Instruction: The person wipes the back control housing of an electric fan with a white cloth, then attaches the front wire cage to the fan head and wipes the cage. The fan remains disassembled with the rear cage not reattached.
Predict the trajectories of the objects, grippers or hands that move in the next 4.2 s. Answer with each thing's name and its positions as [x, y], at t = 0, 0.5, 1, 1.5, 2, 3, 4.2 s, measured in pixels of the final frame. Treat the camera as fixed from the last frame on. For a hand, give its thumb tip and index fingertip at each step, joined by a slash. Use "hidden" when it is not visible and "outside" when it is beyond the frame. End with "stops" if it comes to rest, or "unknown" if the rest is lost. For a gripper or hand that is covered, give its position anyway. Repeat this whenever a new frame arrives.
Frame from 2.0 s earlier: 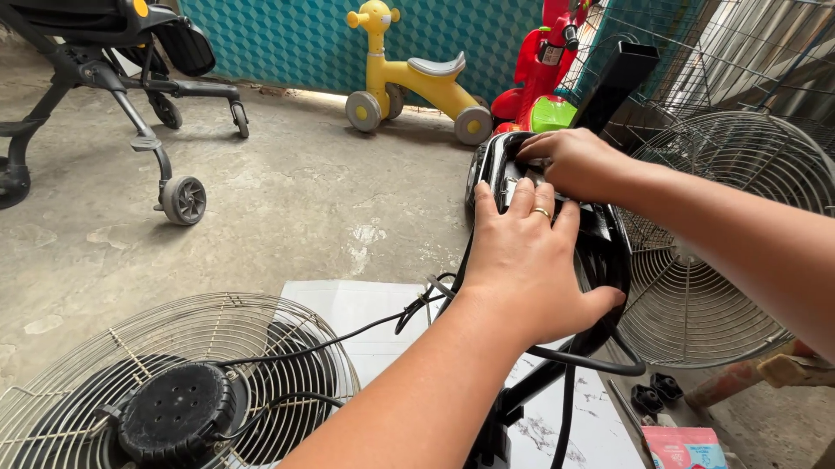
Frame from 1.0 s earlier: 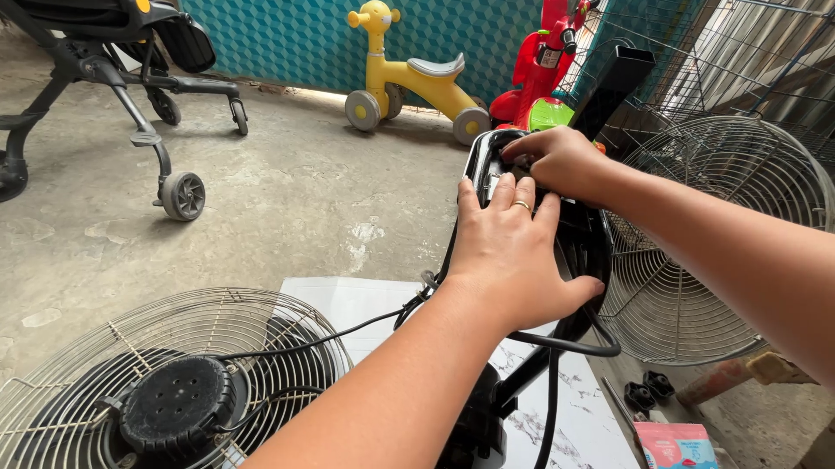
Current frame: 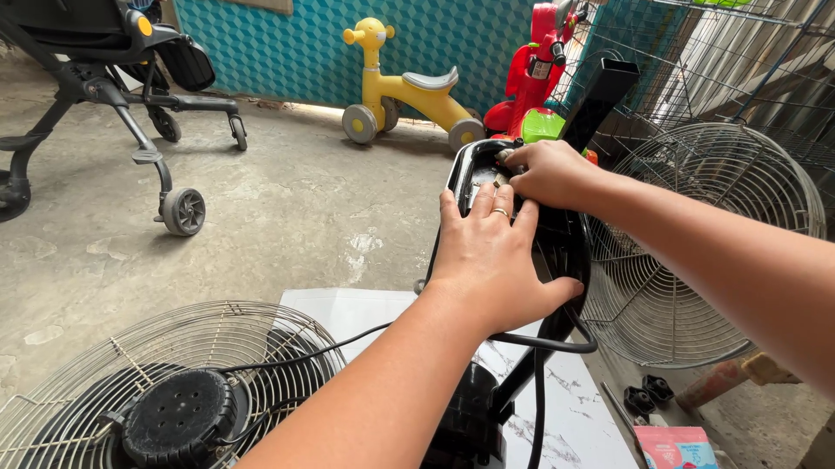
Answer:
black fan stand with control housing: [514, 297] [512, 295] [506, 294] [506, 296] [513, 299] [513, 300] [483, 314]
white cloth: [506, 160] [502, 164] [480, 165] [480, 179] [478, 181] [516, 159] [482, 235]
left hand: [570, 292]/[520, 194] [572, 290]/[522, 192] [567, 291]/[519, 195] [568, 292]/[527, 191] [582, 273]/[536, 200] [577, 255]/[537, 200] [490, 180]/[510, 175]
right hand: [515, 186]/[509, 163] [516, 167]/[502, 152] [487, 172]/[479, 164] [489, 180]/[477, 177] [483, 187]/[469, 180] [514, 160]/[513, 143] [485, 301]/[485, 223]

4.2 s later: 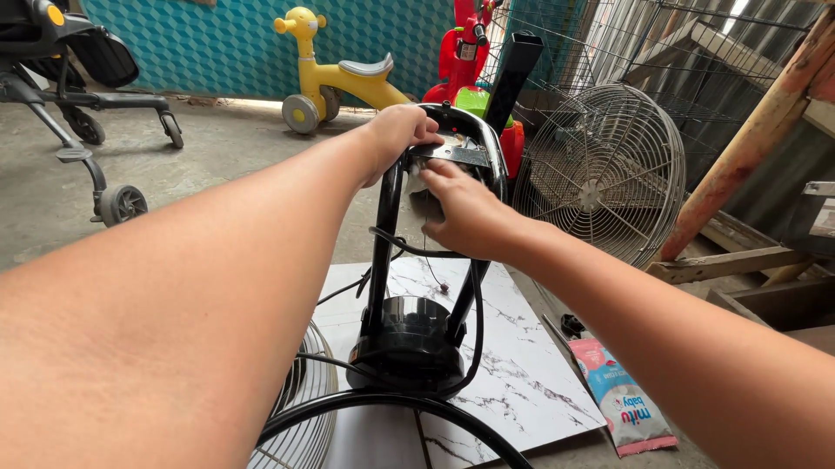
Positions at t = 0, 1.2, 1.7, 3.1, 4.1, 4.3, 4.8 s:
white cloth: [419, 176] hidden [420, 166] hidden hidden [442, 165] [407, 172]
right hand: [428, 230]/[421, 167] [414, 243]/[406, 158] [417, 241]/[394, 187] [421, 226]/[407, 148] [412, 231]/[406, 144] [414, 237]/[414, 163] [408, 240]/[397, 155]

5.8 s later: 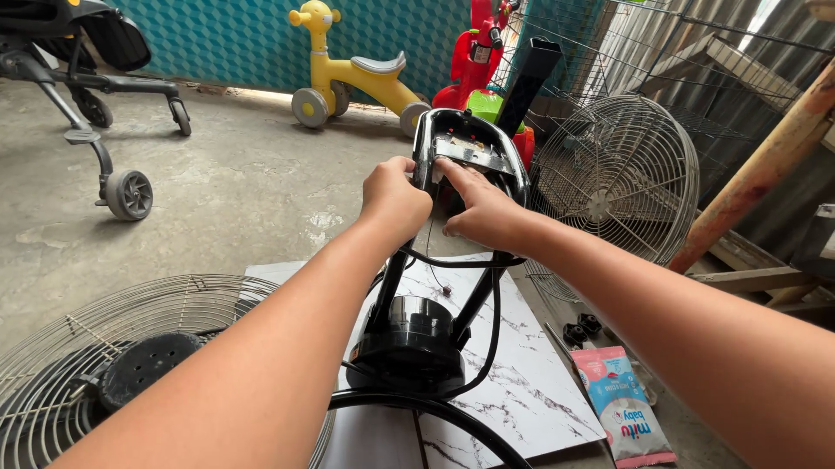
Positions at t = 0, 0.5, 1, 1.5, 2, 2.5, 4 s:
black fan stand with control housing: [440, 254] [462, 253] stops
white cloth: [438, 171] [477, 147] [469, 171] [474, 175] [482, 178] [482, 177] [495, 169]
left hand: [421, 196]/[419, 170] [436, 201]/[430, 174] [440, 208]/[436, 175] [441, 209]/[437, 179] [446, 210]/[443, 182] stops
right hand: [446, 233]/[439, 158] [474, 125]/[474, 113] [465, 151]/[466, 148] [471, 148]/[465, 151] [475, 155]/[466, 154] [477, 153]/[474, 151] [496, 177]/[494, 158]

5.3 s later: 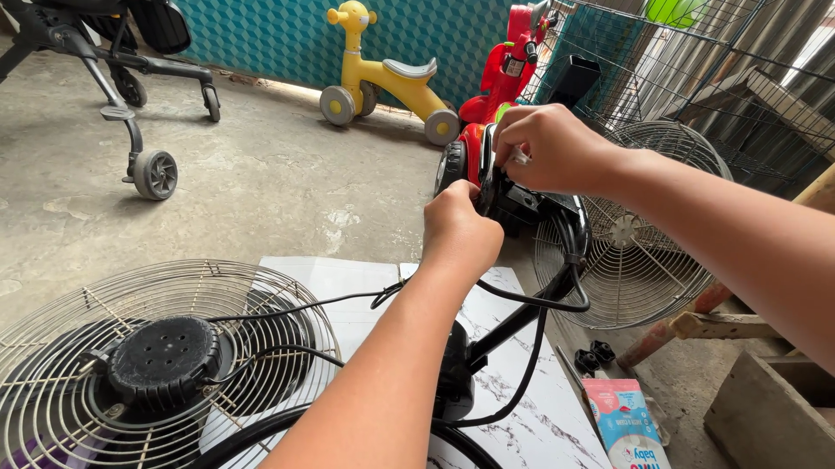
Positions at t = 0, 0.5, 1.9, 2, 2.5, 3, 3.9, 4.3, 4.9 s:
white cloth: [517, 158] [502, 165] [541, 178] [583, 167] [587, 218] [573, 210] [593, 223] [571, 223] [556, 218]
right hand: [510, 167]/[501, 166] [511, 165]/[497, 151] [535, 175]/[534, 162] [584, 145]/[576, 135] [584, 216]/[577, 210] [572, 214]/[566, 211] [584, 201]/[576, 199] [568, 216]/[571, 212] [563, 236]/[565, 225]

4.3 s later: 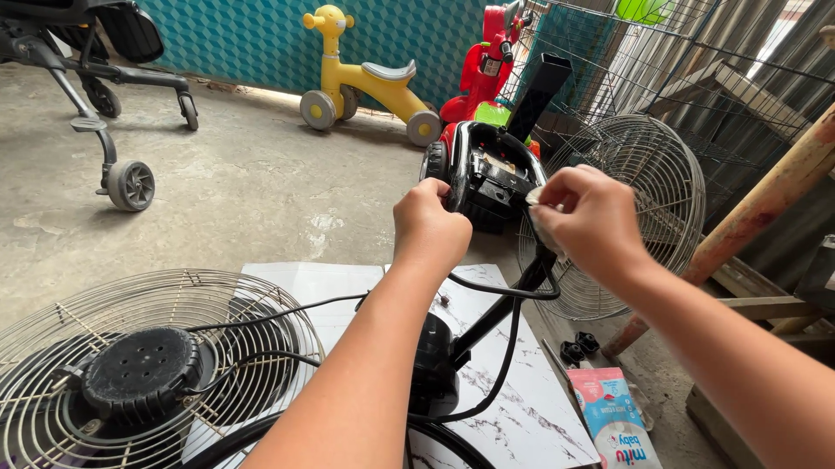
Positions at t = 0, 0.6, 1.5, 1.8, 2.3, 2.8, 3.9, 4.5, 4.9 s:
black fan stand with control housing: [468, 266] [469, 270] [476, 266] [476, 263] [480, 261] [481, 260] [452, 266] [445, 266] [444, 268]
white cloth: [541, 215] [527, 211] [581, 220] [555, 197] [526, 168] [523, 172] [526, 197] [552, 207] [535, 216]
left hand: [447, 220]/[447, 192] [464, 223]/[464, 200] [451, 226]/[448, 190] [447, 223]/[448, 192] [449, 219]/[448, 190] [449, 221]/[449, 195] [413, 215]/[414, 197] [414, 218]/[408, 196] [405, 214]/[407, 196]
right hand: [538, 208]/[541, 204] [535, 228]/[536, 217] [582, 205]/[590, 205] [553, 194]/[555, 192] [523, 170]/[522, 164] [525, 171]/[525, 168] [530, 211]/[530, 201] [561, 211]/[548, 200] [525, 223]/[519, 216]

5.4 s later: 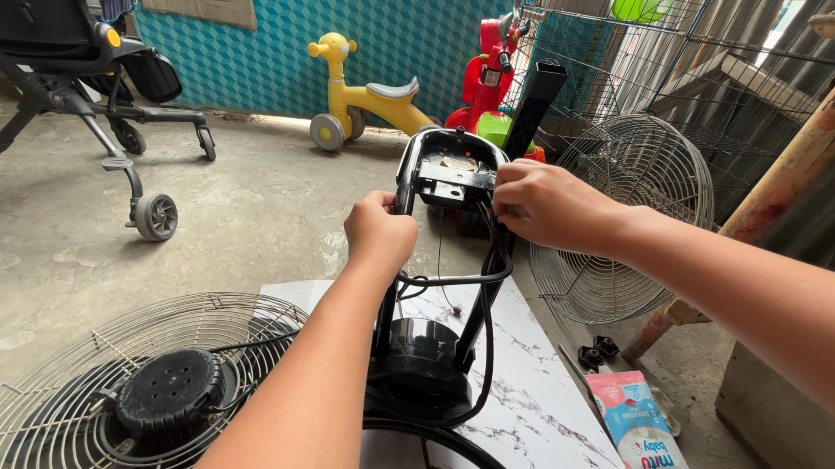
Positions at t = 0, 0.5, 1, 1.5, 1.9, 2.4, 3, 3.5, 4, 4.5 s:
white cloth: [514, 212] [523, 229] [521, 220] [523, 227] [525, 234] [522, 226] [520, 241] [505, 263] [508, 254] [503, 255]
right hand: [502, 220]/[500, 216] [497, 222]/[495, 215] [497, 213]/[490, 208] [501, 219]/[493, 209] [505, 225]/[497, 216] [503, 220]/[498, 212] [510, 237]/[517, 222] [502, 248]/[500, 242] [518, 236]/[508, 228] [504, 231]/[480, 232]

